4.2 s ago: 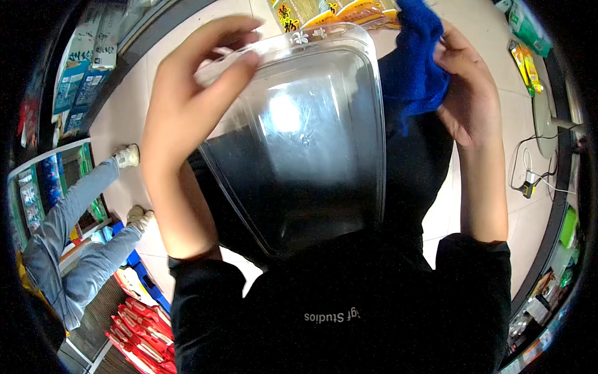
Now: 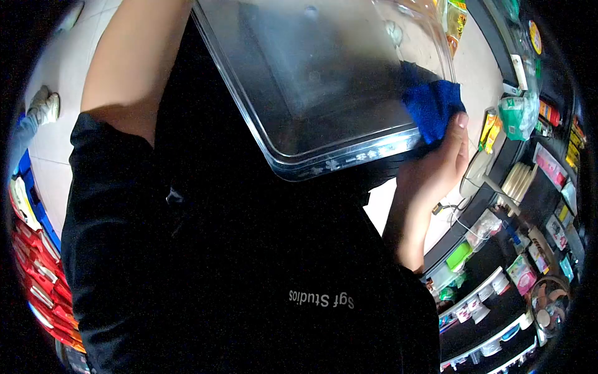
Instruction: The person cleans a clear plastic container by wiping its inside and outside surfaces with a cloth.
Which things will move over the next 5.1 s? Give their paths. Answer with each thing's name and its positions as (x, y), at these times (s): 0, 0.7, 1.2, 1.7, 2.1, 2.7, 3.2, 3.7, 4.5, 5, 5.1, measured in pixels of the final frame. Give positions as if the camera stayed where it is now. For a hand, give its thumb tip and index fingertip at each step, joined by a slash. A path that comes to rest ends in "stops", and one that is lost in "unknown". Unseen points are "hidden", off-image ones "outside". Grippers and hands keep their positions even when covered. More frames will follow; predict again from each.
blue cloth: hidden hidden hidden (331, 89) (475, 41) outside outside (405, 72) outside outside outside

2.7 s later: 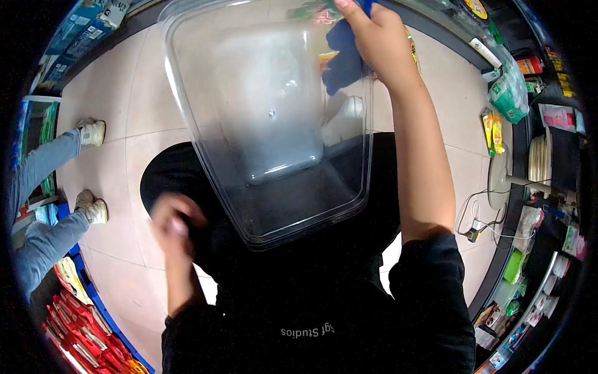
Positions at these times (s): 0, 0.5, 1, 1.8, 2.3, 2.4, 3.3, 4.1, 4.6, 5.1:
clear plastic container: (273, 117) (250, 131) (246, 138) (236, 149) (243, 144) (242, 143) (242, 141) (237, 140) (237, 142) (241, 144)
blue cloth: (344, 54) (308, 49) (356, 156) (246, 124) (239, 129) (239, 138) (241, 169) (199, 110) (220, 87) (197, 130)
left hand: (186, 219)/(191, 210) (130, 103)/(131, 87) (132, 96)/(141, 83) (144, 101)/(160, 59) (134, 106)/(165, 64) (140, 104)/(169, 65) (138, 119)/(163, 73) (135, 118)/(164, 69) (136, 119)/(162, 73) (137, 121)/(163, 75)
right hand: (349, 4)/(351, 26) (266, 29)/(305, 51) (331, 169)/(358, 177) (268, 115)/(281, 92) (248, 162)/(231, 141) (249, 165)/(239, 156) (252, 185)/(240, 177) (209, 100)/(210, 93) (214, 95)/(228, 74) (208, 144)/(209, 136)

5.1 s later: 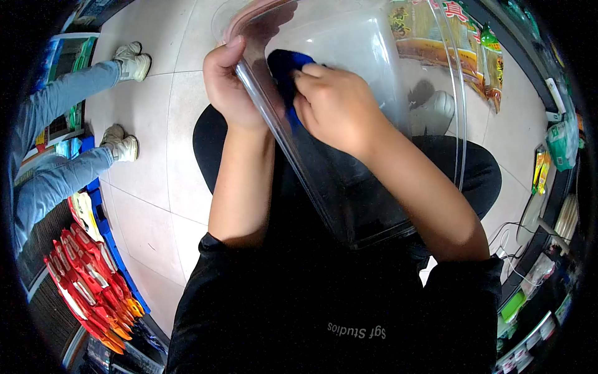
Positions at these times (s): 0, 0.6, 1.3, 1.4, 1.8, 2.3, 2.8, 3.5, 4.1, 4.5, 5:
clear plastic container: (357, 112) (354, 99) (363, 96) (360, 99) (352, 96) (347, 96) (345, 100) (350, 100) (348, 100) (353, 102) (348, 102)
blue cloth: (288, 77) (251, 82) (291, 124) (259, 72) (277, 70) (276, 81) (347, 114) (256, 75) (315, 128) (364, 85) (370, 101)
left hand: (217, 44)/outside (169, 53)/(239, 0) (170, 47)/outside (170, 50)/outside (169, 54)/outside (159, 61)/(231, 3) (159, 67)/outside (162, 51)/outside (155, 63)/(234, 2) (180, 48)/outside (209, 52)/outside
right hand: (299, 96)/(302, 87) (256, 88)/(269, 90) (286, 109)/(299, 111) (263, 68)/(275, 73) (274, 67)/(276, 58) (278, 68)/(281, 65) (350, 105)/(356, 100) (277, 95)/(268, 80) (294, 161)/(286, 148) (367, 69)/(369, 46) (287, 72)/(284, 65)

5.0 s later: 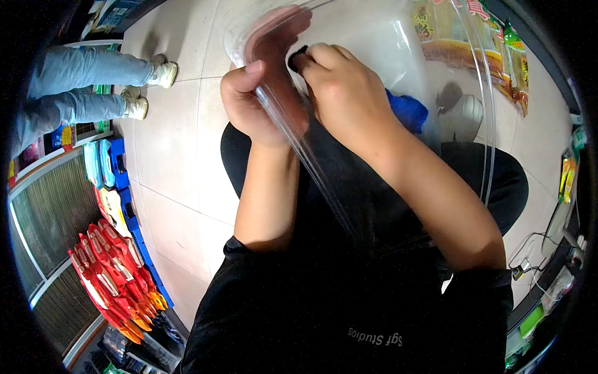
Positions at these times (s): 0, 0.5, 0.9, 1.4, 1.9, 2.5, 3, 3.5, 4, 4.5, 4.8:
clear plastic container: (374, 114) (374, 115) (370, 112) (371, 116) (362, 117) (371, 113) (374, 112) (371, 114) (373, 117) stops
blue cloth: (397, 110) (417, 133) (412, 119) (343, 104) (351, 108) (353, 79) (324, 59) (367, 68) (407, 109) (415, 110) (411, 117)
left hand: (231, 66)/(274, 6) (239, 64)/(284, 5) (233, 68)/(283, 11) (254, 64)/(293, 15) (251, 71)/(279, 28) (239, 67)/(292, 2) (229, 61)/outside (228, 63)/(264, 11) (233, 68)/(274, 11) (223, 72)/(271, 4) (233, 68)/(273, 12)
right hand: (313, 81)/(309, 74) (348, 124)/(338, 112) (344, 121)/(341, 110) (350, 118)/(343, 104) (362, 124)/(359, 114) (347, 47)/(346, 41) (310, 46)/(317, 41) (357, 30)/(366, 18) (326, 94)/(315, 88) (321, 88)/(315, 86) (333, 111)/(329, 109)

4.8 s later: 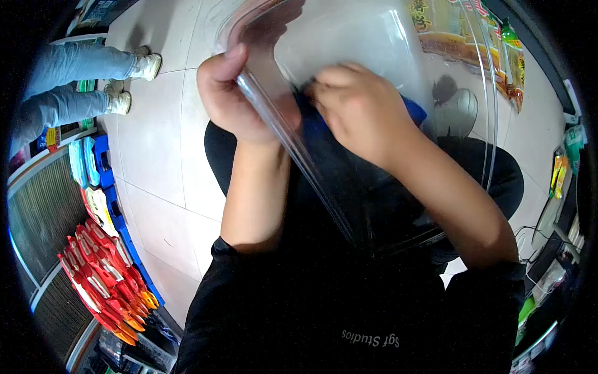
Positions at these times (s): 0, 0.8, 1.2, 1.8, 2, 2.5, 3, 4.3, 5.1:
clear plastic container: (369, 112) (368, 111) (365, 112) (380, 111) (381, 108) (378, 98) (376, 106) (385, 112) (395, 112)
blue cloth: (409, 110) (415, 94) (408, 95) (341, 50) (340, 73) (319, 83) (282, 64) (298, 22) (397, 139)
left hand: (218, 55)/outside (239, 35)/(250, 8) (223, 57)/outside (220, 54)/outside (191, 51)/outside (189, 52)/outside (168, 63)/outside (216, 44)/(311, 7) (217, 41)/outside
right hand: (326, 102)/(322, 100) (320, 54)/(327, 49) (321, 50)/(331, 47) (338, 29)/(341, 19) (288, 47)/(291, 39) (305, 71)/(299, 62) (274, 54)/(262, 44) (313, 66)/(288, 43) (423, 84)/(421, 77)

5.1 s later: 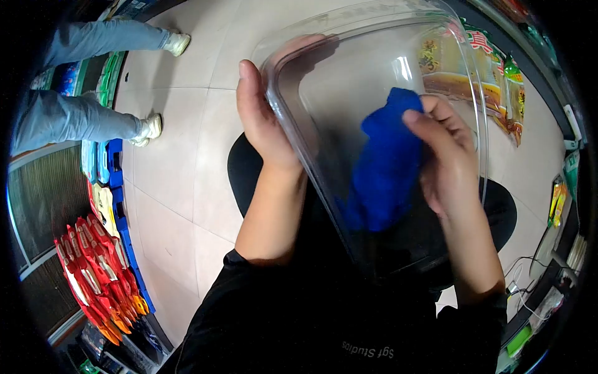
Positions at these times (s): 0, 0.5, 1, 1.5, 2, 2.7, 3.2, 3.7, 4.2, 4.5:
clear plastic container: (381, 136) (383, 137) (382, 141) (377, 140) (383, 137) (369, 142) (375, 155) (383, 161) (372, 163) (383, 171)
blue cloth: (385, 161) (372, 113) (353, 142) (308, 60) (327, 65) (399, 82) (395, 55) (417, 94) (410, 65) (429, 135)
left hand: (235, 66)/(311, 33) (260, 68)/(311, 34) (266, 66)/(315, 35) (281, 70)/(301, 33) (284, 69)/(303, 33) (280, 84)/(306, 32) (309, 58)/(320, 9) (335, 64)/(344, 23) (338, 56)/(343, 13) (317, 66)/(336, 13)
right hand: (409, 110)/(407, 104) (394, 99)/(387, 80) (372, 161)/(344, 142) (319, 88)/(314, 83) (333, 86)/(333, 74) (409, 94)/(407, 85) (413, 72)/(402, 59) (436, 106)/(429, 94) (428, 72)/(419, 59) (438, 145)/(438, 138)

